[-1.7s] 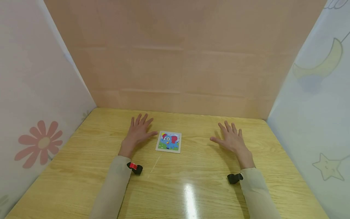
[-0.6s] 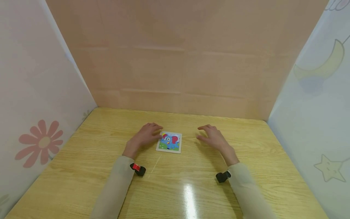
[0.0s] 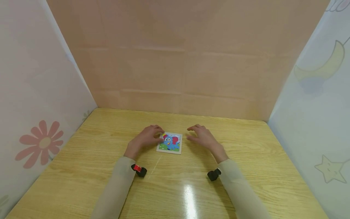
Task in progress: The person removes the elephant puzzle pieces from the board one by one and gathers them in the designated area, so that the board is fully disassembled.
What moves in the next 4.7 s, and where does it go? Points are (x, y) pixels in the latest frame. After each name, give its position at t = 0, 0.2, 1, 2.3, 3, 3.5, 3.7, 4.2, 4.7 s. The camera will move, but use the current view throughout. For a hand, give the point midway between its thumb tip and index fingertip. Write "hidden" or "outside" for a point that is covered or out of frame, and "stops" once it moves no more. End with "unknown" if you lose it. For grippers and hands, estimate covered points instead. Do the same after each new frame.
left hand: (166, 139) (168, 139) (171, 142) stops
right hand: (190, 135) (188, 136) (181, 139) stops

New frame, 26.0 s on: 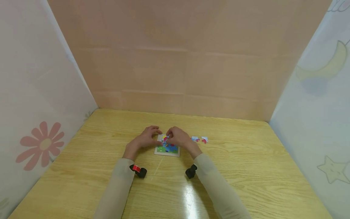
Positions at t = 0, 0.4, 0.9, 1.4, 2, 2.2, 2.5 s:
puzzle piece with yellow and red patch: (166, 139) (172, 137) (179, 136) (184, 138) stops
right hand: (169, 140) (174, 138) (182, 138) (188, 139) stops

